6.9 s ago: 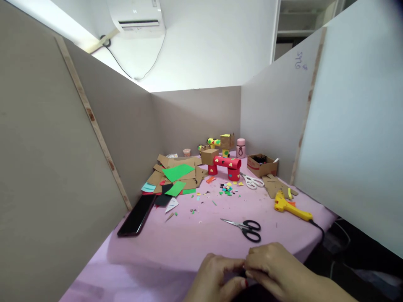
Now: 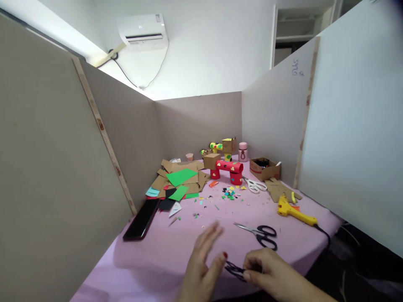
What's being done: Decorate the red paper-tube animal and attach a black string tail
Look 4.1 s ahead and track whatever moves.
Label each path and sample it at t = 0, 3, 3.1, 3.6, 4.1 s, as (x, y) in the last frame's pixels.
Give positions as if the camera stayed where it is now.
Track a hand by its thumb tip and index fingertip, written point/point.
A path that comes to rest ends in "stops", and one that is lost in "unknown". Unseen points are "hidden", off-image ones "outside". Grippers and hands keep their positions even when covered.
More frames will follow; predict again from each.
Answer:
black-handled scissors: (259, 234) (269, 262) (265, 239) (259, 230) (261, 233)
black string bundle: (237, 271) (226, 252) (228, 253) (228, 253) (232, 253)
left hand: (226, 253)/(223, 229) (230, 249)/(235, 261) (231, 249)/(237, 261) (231, 247)/(236, 256) (235, 251)/(243, 258)
right hand: (245, 276)/(249, 282) (259, 262)/(254, 251) (263, 251)/(257, 240) (269, 238)/(258, 231) (243, 253)/(229, 269)

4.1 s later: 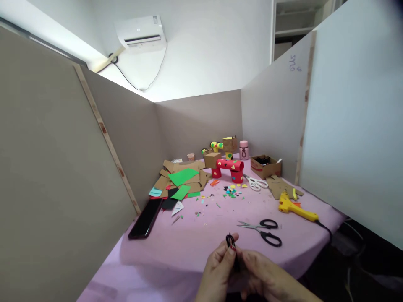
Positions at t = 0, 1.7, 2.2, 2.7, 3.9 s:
black string bundle: (232, 249) (237, 260) (239, 265) (253, 283) (247, 267)
left hand: (235, 246)/(243, 254) (242, 264)/(243, 261) (245, 264)/(245, 281) unknown
right hand: (242, 248)/(229, 264) (243, 273)/(248, 292) unknown

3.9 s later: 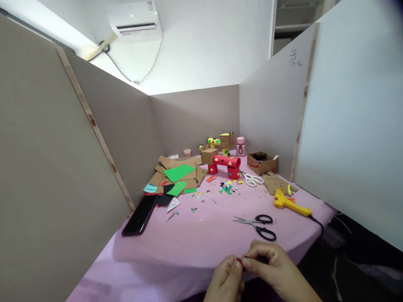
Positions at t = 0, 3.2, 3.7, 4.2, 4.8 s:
black string bundle: (242, 263) (245, 268) (254, 272) (251, 272) (240, 261)
left hand: (241, 257)/(241, 275) (247, 264)/(246, 282) unknown
right hand: (240, 260)/(246, 271) (247, 263)/(248, 267) (252, 247)/(258, 272) (250, 252)/(259, 279) (248, 259)/(253, 274)

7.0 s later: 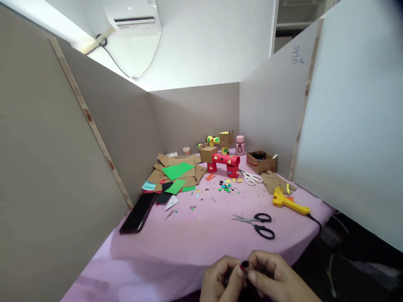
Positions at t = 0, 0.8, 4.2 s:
right hand: (244, 271)/(252, 281) (243, 278)/(247, 286) (251, 271)/(244, 278)

